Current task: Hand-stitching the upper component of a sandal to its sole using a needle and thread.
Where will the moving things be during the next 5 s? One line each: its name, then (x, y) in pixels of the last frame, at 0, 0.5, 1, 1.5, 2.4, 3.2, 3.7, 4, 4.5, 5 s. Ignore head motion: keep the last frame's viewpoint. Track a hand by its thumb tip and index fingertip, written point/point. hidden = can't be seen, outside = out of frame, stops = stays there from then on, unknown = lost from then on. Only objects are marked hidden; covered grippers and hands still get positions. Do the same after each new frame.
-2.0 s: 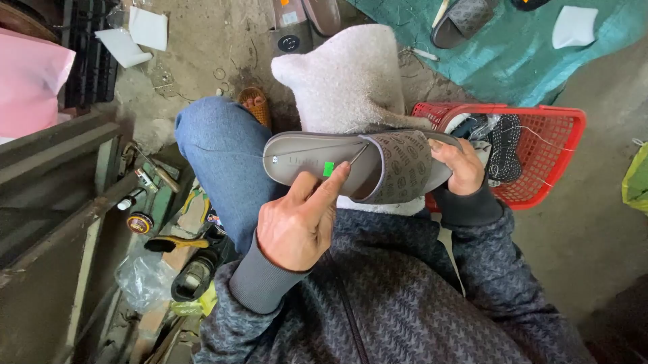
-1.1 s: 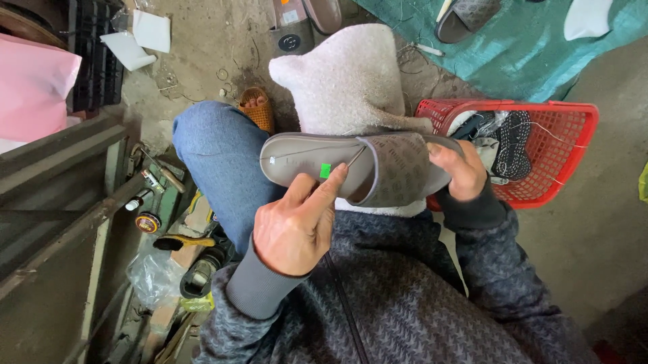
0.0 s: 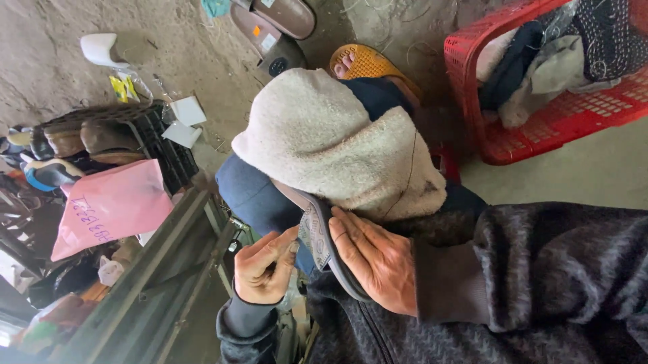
gray-brown patterned slide sandal: (322, 235) (319, 236) (301, 249) (324, 243) (314, 243) (303, 241) (294, 268) stops
stitching awl needle: (294, 241) (300, 237) (285, 257) (294, 250) (295, 250) (277, 265) (271, 260) (274, 257) (269, 261) (263, 262)
dark sewing thread: (411, 167) (411, 167) (411, 167) (329, 199) (329, 224) (300, 248) (309, 228) (309, 224) (294, 233) (289, 231)
left hand: (293, 249)/(297, 229) (298, 243)/(300, 222) (282, 258)/(287, 244) (287, 260)/(297, 251) (310, 256)/(299, 246) (282, 270)/(273, 280) (275, 272)/(273, 274) (281, 261)/(275, 270) (272, 267)/(273, 274) (281, 257)/(256, 235)
right hand: (344, 246)/(330, 223) (340, 250)/(326, 224) (317, 286)/(298, 257) (352, 168)/(349, 166) (330, 235)/(301, 225) (304, 282)/(257, 238) (312, 292)/(332, 294) (366, 276)/(381, 285) (276, 262)/(277, 254) (266, 248)/(267, 247)

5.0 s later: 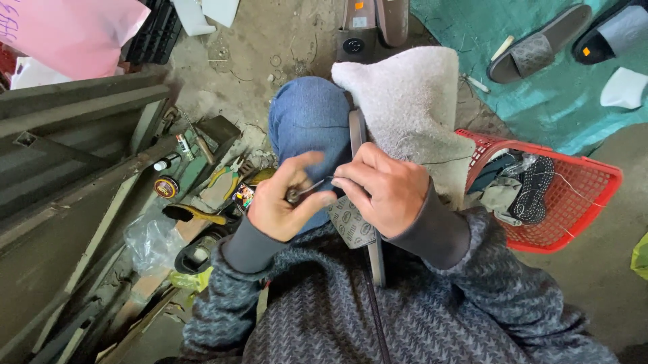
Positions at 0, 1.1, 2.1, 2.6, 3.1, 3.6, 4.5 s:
gray-brown patterned slide sandal: (360, 214) (401, 191) (395, 191) (398, 190) (405, 196) (380, 172) (366, 175)
stitching awl needle: (306, 190) (397, 196) (397, 231) (413, 217) (414, 210) (256, 223) (247, 239)
dark sewing thread: (332, 179) (413, 183) (403, 214) (409, 196) (414, 198) (474, 183) (463, 198)
left hand: (332, 196)/(319, 160) (374, 189)/(382, 197) (384, 228)/(375, 224) (391, 188)/(393, 189) (399, 191)/(394, 198) (280, 211)/(283, 213) (277, 220)/(251, 245)
right hand: (339, 176)/(336, 177) (459, 216)/(450, 195) (462, 206)/(452, 189) (463, 206)/(453, 191) (469, 211)/(460, 196) (399, 218)/(413, 189) (601, 192)/(601, 237)

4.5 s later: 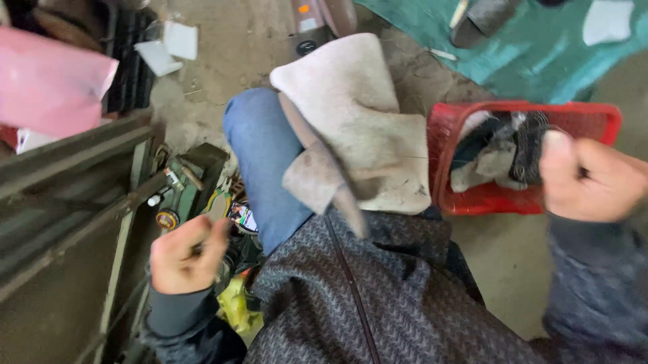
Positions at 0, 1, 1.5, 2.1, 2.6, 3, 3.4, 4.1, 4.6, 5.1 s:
gray-brown patterned slide sandal: (319, 170) (319, 170) (319, 170) (319, 170) (319, 170) (319, 170) (319, 170) (319, 170) (319, 170) (364, 147)
stitching awl needle: (197, 249) (192, 139) (221, 107) (242, 124) (269, 146) (266, 113) (278, 137) (232, 180) (254, 168) (313, 182)
dark sewing thread: (390, 170) (382, 130) stops
white wax stick: (441, 55) (424, 61) (425, 27) (327, 95) (309, 118) (308, 111) (322, 103) outside (445, 18) (445, 18)
left hand: (226, 226)/(203, 254) (206, 157)/(203, 152) (222, 132)/(218, 115) (295, 149)/(305, 123) (258, 171)/(266, 139) (256, 167)/(259, 137) (250, 167)/(261, 143) (224, 182)/(238, 169) (261, 185)/(255, 166) (308, 207)/(303, 175)
right hand: (553, 134)/(565, 182) (436, 60)/(436, 51) (428, 29)/(435, 31) (353, 123)/(325, 97) (303, 152)/(280, 123) (303, 145)/(283, 110) (318, 143)/(296, 105) (436, 8)/outside (338, 205)/(350, 223) (434, 138)/(419, 126)

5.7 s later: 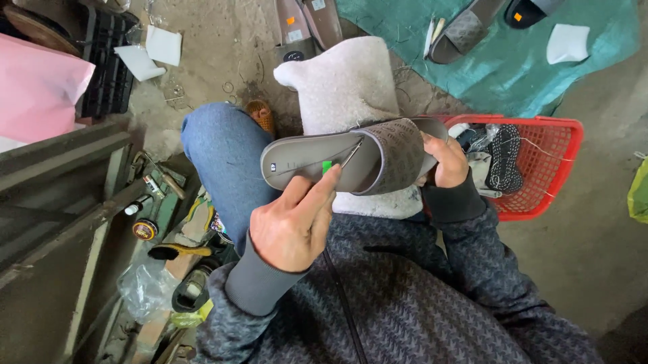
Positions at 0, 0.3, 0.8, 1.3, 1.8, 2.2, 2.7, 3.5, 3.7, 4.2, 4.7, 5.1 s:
gray-brown patterned slide sandal: (356, 159) (354, 159) (354, 160) (345, 183) (330, 195) (338, 189) (344, 187) (338, 188) (308, 214) (274, 217) (310, 209) (315, 207)
stitching awl needle: (346, 161) (358, 155) (359, 154) (298, 195) (278, 201) (296, 193) (302, 193) (299, 188) (281, 202) (247, 199) (289, 207) (289, 210)
dark sewing thread: (309, 165) (309, 165) (309, 165) (309, 165) (309, 165) (309, 165) (309, 165) (309, 165) (309, 165) (309, 165) (363, 206) (333, 196)
left hand: (326, 198)/(334, 169) (339, 195)/(350, 162) (341, 198)/(352, 161) (290, 207)/(302, 188) (278, 208)/(282, 196) (296, 200)/(299, 185) (303, 200)/(305, 185) (299, 199)/(303, 185) (281, 212)/(283, 203) (250, 204)/(256, 204) (295, 212)/(286, 213) (307, 219)/(298, 201)
right hand: (431, 139)/(409, 133) (428, 141)/(410, 135) (429, 143)/(413, 134) (378, 219)/(376, 186) (362, 215)/(356, 190) (365, 211)/(364, 185) (372, 214)/(367, 186) (361, 223)/(355, 192) (328, 282)/(344, 217) (333, 187)/(330, 165) (393, 223)/(386, 234) (341, 203)/(329, 191)

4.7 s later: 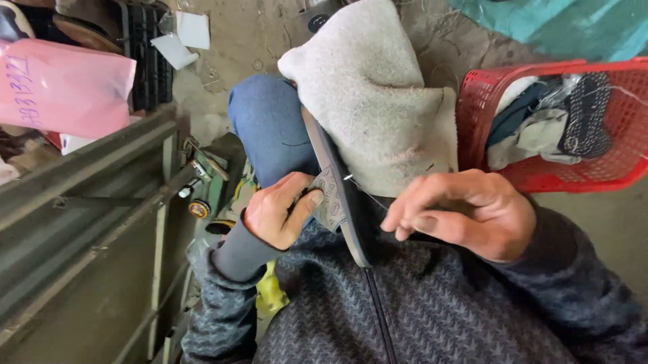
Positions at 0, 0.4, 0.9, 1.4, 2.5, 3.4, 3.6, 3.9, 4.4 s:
gray-brown patterned slide sandal: (332, 192) (334, 190) (329, 195) (334, 193) (332, 195) (332, 195) (332, 195) (348, 186) (396, 159)
stitching awl needle: (308, 191) (307, 195) (308, 201) (311, 196) (264, 198) (272, 188) (249, 210) (255, 214) (320, 183)
dark sewing thread: (373, 197) (354, 179) (425, 116) (422, 112) (289, 188) (279, 181) (343, 148) (343, 148) (334, 183)
left hand: (314, 197)/(306, 198) (325, 204)/(317, 185) (326, 209)/(302, 201) (330, 206)/(308, 197) (284, 201)/(258, 200) (283, 181)/(283, 174) (269, 207)/(268, 211) (283, 204)/(265, 222) (315, 172)/(301, 188)
right hand: (410, 214)/(401, 227) (361, 186)/(348, 174) (367, 187)/(313, 178) (367, 188)/(319, 182) (389, 210)/(367, 193) (285, 181)/(285, 168) (302, 245)/(296, 179) (365, 232)/(361, 183) (456, 168)/(442, 152)

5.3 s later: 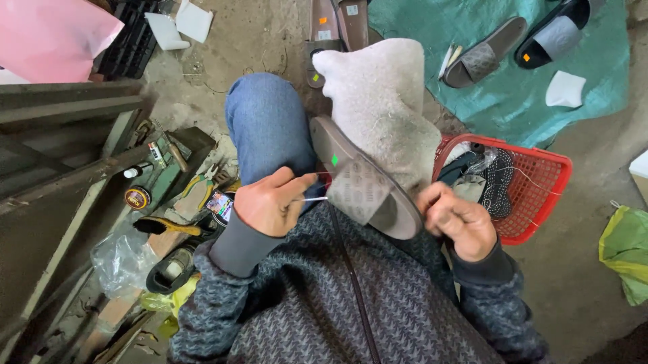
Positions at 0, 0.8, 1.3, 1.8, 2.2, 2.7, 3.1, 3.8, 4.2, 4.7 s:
gray-brown patterned slide sandal: (362, 182) (350, 190) (362, 183) (383, 175) (383, 174) (385, 173) (388, 161) (336, 154) (336, 154) (350, 151)
stitching awl needle: (309, 199) (307, 198) (335, 184) (356, 163) (372, 167) (376, 167) (323, 180) (238, 174) (259, 177) (263, 141)
dark sewing thread: (324, 174) (403, 196) (340, 164) (372, 156) (373, 157) (374, 156) (361, 177) (280, 162) (473, 169) (408, 146)
left hand: (300, 188)/(312, 184) (299, 185)/(316, 175) (325, 177)/(336, 167) (359, 164)/(366, 152) (363, 164)/(365, 161) (369, 167)/(363, 163) (346, 187)/(347, 188) (251, 166)/(261, 159) (271, 169)/(282, 161) (254, 170)/(257, 140)
right hand: (436, 213)/(431, 227) (470, 221)/(483, 212) (376, 223)/(384, 205) (425, 190)/(416, 202) (426, 192)/(414, 208) (428, 193)/(416, 211) (425, 194)/(428, 185) (374, 203)/(392, 171) (555, 180)/(603, 222) (372, 181)/(384, 164)

